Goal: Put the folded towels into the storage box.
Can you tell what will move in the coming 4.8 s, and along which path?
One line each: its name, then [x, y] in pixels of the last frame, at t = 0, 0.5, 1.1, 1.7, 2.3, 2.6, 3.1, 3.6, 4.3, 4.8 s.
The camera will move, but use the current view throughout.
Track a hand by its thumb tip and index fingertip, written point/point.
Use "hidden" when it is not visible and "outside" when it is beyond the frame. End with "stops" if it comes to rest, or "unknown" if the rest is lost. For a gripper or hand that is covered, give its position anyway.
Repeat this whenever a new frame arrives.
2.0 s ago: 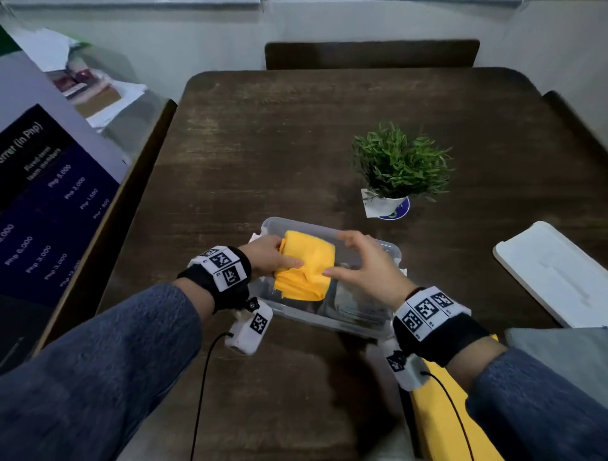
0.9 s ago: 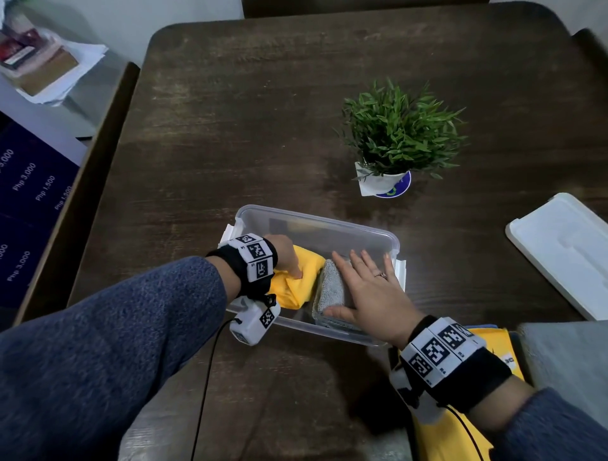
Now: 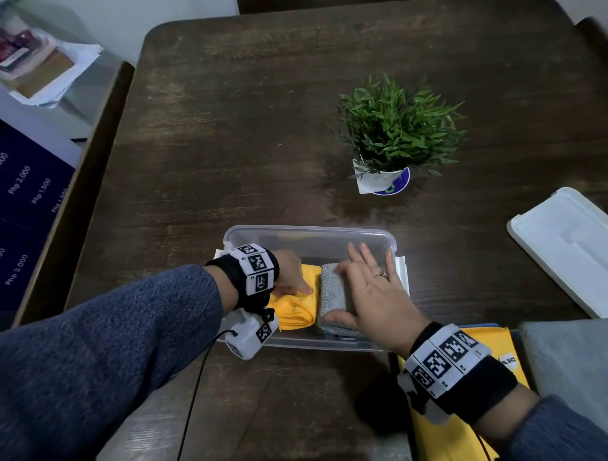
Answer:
yellow towel: [461, 413] [461, 413] [461, 413] [461, 413] [467, 404] [477, 399] [469, 404] [479, 414] outside [304, 420]
left hand: [312, 291]/[293, 288] [316, 297]/[300, 294] [325, 318]/[330, 334] [431, 405]/[398, 373] [450, 395]/[432, 378] [456, 386]/[426, 358] [439, 417]/[412, 419] [464, 436]/[430, 398] outside/[285, 459] [256, 393]/[254, 377]
right hand: [320, 312]/[336, 269] [325, 311]/[332, 263] [372, 379]/[378, 323] [487, 422]/[523, 385] [488, 398]/[502, 377] [503, 393]/[506, 365] [510, 391]/[521, 380] [501, 407]/[527, 351] outside/[342, 431] [327, 408]/[340, 366]

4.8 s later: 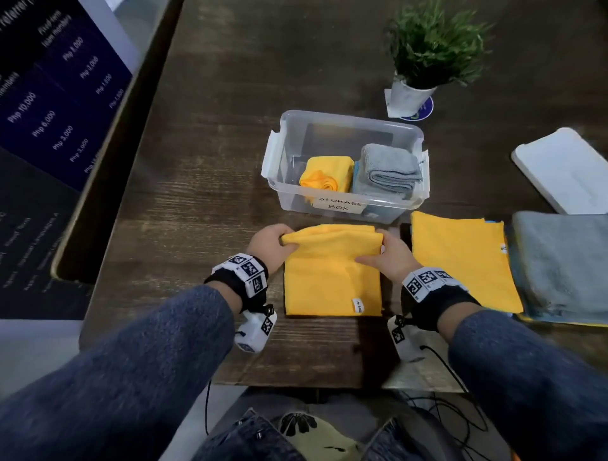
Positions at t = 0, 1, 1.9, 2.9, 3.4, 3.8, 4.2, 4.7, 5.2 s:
yellow towel: [333, 270] [334, 292] [329, 282] [340, 181] [328, 169] [329, 189] stops
left hand: [297, 243]/[294, 235] [314, 291]/[299, 287] [314, 272]/[289, 256] [338, 175]/[318, 158] [333, 152]/[317, 138] [335, 177]/[316, 162] [353, 169]/[330, 158] [354, 180]/[336, 177] [339, 171]/[333, 175]
right hand: [353, 257]/[364, 235] [362, 317]/[372, 306] [346, 292]/[359, 269] [352, 163]/[351, 159] [369, 136]/[374, 119] [359, 173]/[366, 143] [351, 184]/[362, 154] [349, 188]/[357, 158] [351, 174]/[360, 151]

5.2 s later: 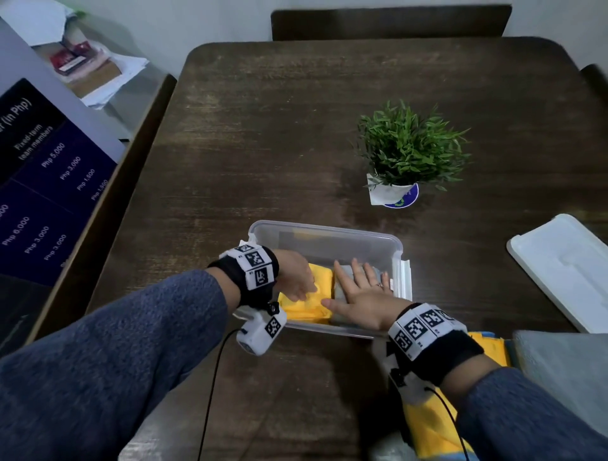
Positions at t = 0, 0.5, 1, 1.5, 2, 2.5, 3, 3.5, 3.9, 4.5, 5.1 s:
yellow towel: [308, 295] [302, 298] [308, 300] [308, 293] [310, 292] [299, 294] [304, 299] [294, 302] [294, 301] [279, 294] [279, 294]
left hand: [310, 289]/[307, 288] [314, 276]/[294, 282] [311, 291]/[307, 291] [309, 292]/[294, 279] [320, 291]/[287, 274] [301, 291]/[272, 279] [325, 288]/[308, 276] [316, 305]/[310, 292] [328, 288]/[313, 294] [337, 288]/[332, 295] [435, 385]/[416, 385]
right hand: [322, 299]/[335, 262] [335, 310]/[350, 264] [356, 337]/[365, 294] [340, 298]/[347, 267] [339, 303]/[349, 267] [338, 304]/[350, 266] [340, 305]/[353, 272] [341, 303]/[351, 271] [341, 298]/[352, 268] [380, 308]/[390, 293] [457, 392]/[490, 356]

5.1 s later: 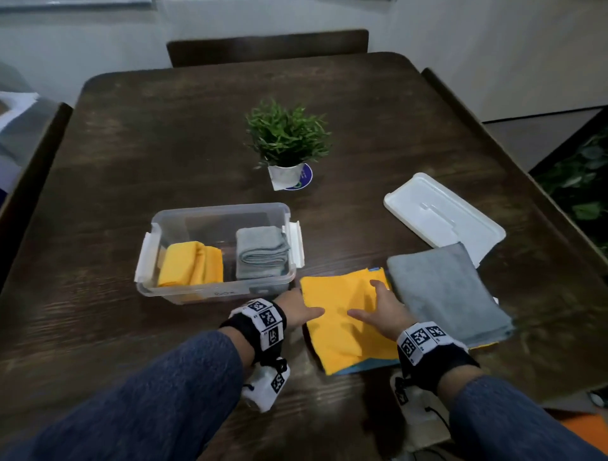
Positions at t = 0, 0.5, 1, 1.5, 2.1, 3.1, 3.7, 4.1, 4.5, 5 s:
yellow towel: [347, 318] [356, 313] [352, 319] [349, 323] [352, 319] [257, 324] [173, 370] [201, 373] [206, 366] [211, 368]
left hand: [326, 307]/[314, 313] [342, 295]/[337, 288] [338, 323]/[323, 304] [340, 347]/[331, 341] [343, 357]/[327, 357] [218, 305]/[205, 297] [127, 338]/[119, 335] [160, 346]/[163, 337] [172, 343]/[168, 338] [181, 377]/[169, 380]
right hand: [347, 311]/[372, 281] [349, 307]/[361, 254] [339, 318]/[335, 267] [343, 321]/[343, 276] [387, 348]/[386, 331] [281, 333]/[281, 287] [214, 341]/[214, 335] [238, 342]/[244, 333] [241, 352]/[243, 341] [234, 392]/[243, 381]

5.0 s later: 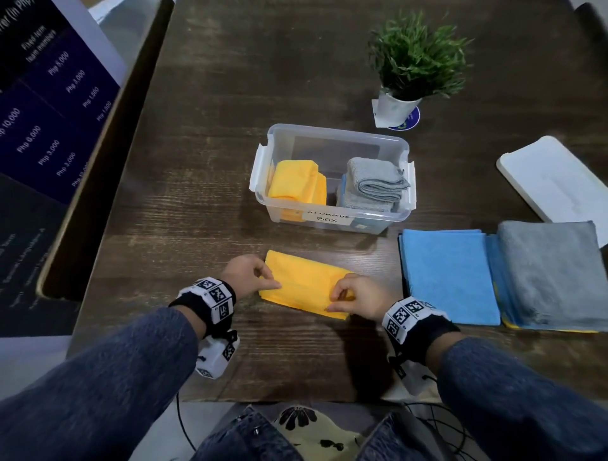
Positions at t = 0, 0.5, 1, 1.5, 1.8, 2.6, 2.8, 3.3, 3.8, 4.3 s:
yellow towel: [307, 283] [309, 287] [315, 268] [297, 257] [282, 250] [296, 172] [298, 178] [297, 182] [298, 189] [299, 179]
left hand: [281, 284]/[269, 284] [299, 285]/[286, 249] [308, 266]/[296, 256] [296, 210]/[315, 227] [292, 238]/[295, 223] [286, 165]/[276, 142] [293, 186]/[285, 171] [286, 194]/[284, 176] [289, 199]/[293, 169] [294, 175]/[294, 154]
right hand: [329, 309]/[334, 302] [332, 299]/[343, 267] [333, 264]/[344, 246] [293, 275]/[297, 239] [303, 243]/[295, 236] [306, 165]/[315, 138] [308, 177]/[312, 154] [295, 191]/[305, 159] [299, 197]/[307, 166] [300, 181]/[311, 151]

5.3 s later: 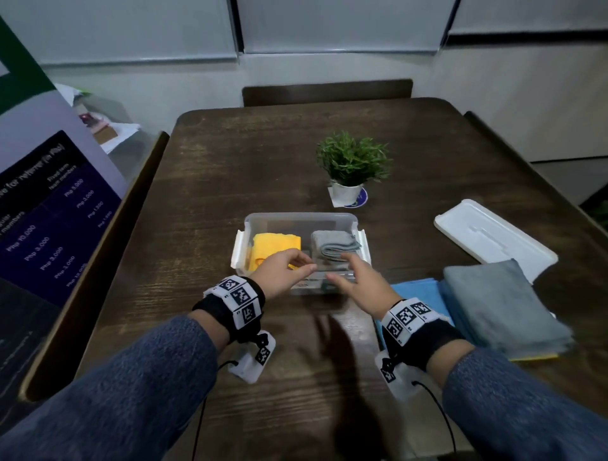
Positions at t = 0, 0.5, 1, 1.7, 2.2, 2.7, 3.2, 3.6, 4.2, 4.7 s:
blue towel: [418, 297] [418, 297] [409, 325] [377, 345] [336, 360] [313, 352] [303, 355] [302, 352] [299, 365] [303, 371]
left hand: [316, 264]/[312, 263] [386, 307]/[367, 297] [396, 327]/[385, 318] [367, 335]/[357, 333] [309, 337]/[302, 330] [289, 346]/[287, 330] [283, 330]/[282, 326] [273, 329]/[275, 322] [278, 383]/[276, 374] [281, 359]/[273, 352]
right hand: [327, 274]/[339, 254] [412, 319]/[432, 299] [413, 323]/[423, 301] [395, 340]/[402, 302] [349, 339]/[358, 323] [325, 336]/[329, 289] [320, 338]/[326, 317] [324, 329]/[320, 315] [313, 391]/[316, 370] [320, 357]/[330, 336]

